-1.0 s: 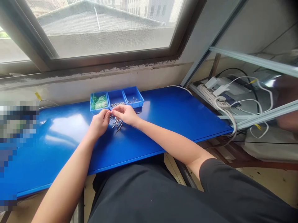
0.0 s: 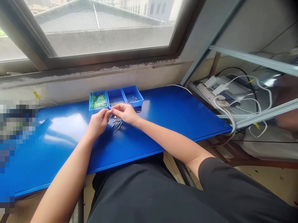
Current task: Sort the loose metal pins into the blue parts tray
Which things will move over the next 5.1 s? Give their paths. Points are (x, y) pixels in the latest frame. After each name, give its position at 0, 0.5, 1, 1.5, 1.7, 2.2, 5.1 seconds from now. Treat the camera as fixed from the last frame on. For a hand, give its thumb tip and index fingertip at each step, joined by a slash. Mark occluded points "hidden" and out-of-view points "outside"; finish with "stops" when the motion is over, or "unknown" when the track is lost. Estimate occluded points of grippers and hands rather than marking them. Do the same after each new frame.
metal pin: (113, 110) (113, 110) (113, 110) (113, 111) (113, 111) (112, 110) (110, 97)
right hand: (109, 111)/(111, 110) (110, 111)/(112, 110) (110, 110)/(112, 110) (110, 111)/(111, 115) (111, 110)/(113, 117) (112, 112)/(110, 108) (113, 96)/(108, 96)

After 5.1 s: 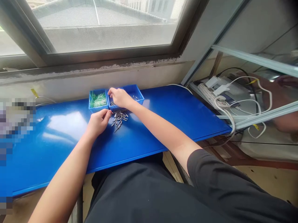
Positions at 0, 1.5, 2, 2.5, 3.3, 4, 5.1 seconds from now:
metal pin: hidden (115, 113) (112, 111) (113, 111) (113, 108) stops
left hand: (111, 113)/(112, 115) (110, 115)/(112, 114) (112, 114)/(112, 112) (113, 114)/(111, 112) (111, 112)/(111, 111) stops
right hand: (113, 94)/(109, 95) (112, 116)/(114, 113) (109, 112)/(113, 112) (111, 109)/(113, 114) (110, 109)/(110, 108) stops

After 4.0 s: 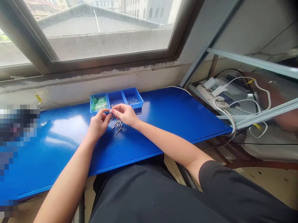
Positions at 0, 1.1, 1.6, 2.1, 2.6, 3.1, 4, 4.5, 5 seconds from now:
right hand: (110, 111)/(112, 110) (110, 112)/(112, 110) (110, 112)/(111, 111) (110, 112)/(111, 111) (109, 112)/(111, 112) (109, 112)/(114, 116) (110, 111)/(111, 111) stops

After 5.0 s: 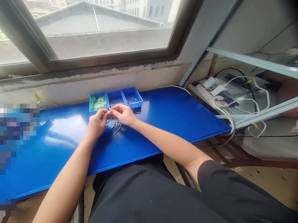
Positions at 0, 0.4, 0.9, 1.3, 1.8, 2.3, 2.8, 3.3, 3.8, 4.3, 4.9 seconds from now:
metal pin: (112, 111) (113, 110) (111, 110) (112, 110) (112, 110) (114, 98) (112, 97) (113, 101) (113, 103) stops
right hand: (109, 111)/(111, 112) (109, 110)/(111, 111) (109, 112)/(109, 111) (108, 111)/(111, 114) (109, 110)/(109, 113) (114, 99)/(113, 99) (113, 97)/(111, 97) (114, 101)/(112, 101) (115, 103)/(113, 104) stops

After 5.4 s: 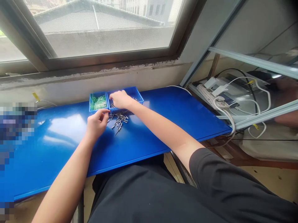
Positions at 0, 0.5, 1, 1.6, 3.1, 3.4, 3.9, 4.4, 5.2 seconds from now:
metal pin: hidden hidden hidden (117, 127) (115, 114) (114, 113) (113, 112) (114, 110) (114, 110)
right hand: (114, 101)/(110, 101) (116, 112)/(121, 117) (116, 120)/(118, 120) (118, 131)/(116, 130) (114, 114)/(114, 115) (113, 114)/(114, 113) (113, 113)/(113, 112) stops

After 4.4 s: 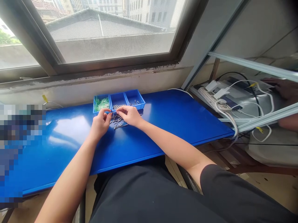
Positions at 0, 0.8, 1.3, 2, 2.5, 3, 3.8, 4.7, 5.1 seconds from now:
thin metal rod: (113, 111) (114, 113) (113, 112) (114, 113) (113, 113) (114, 113) (114, 114) (113, 117) (113, 117)
left hand: (111, 115)/(111, 113) (112, 116)/(112, 115) (112, 116)/(111, 113) (112, 115)/(111, 114) (113, 115)/(111, 114) (112, 115)/(111, 116) (112, 115)/(112, 118) (110, 116)/(111, 119) (110, 116)/(111, 121)

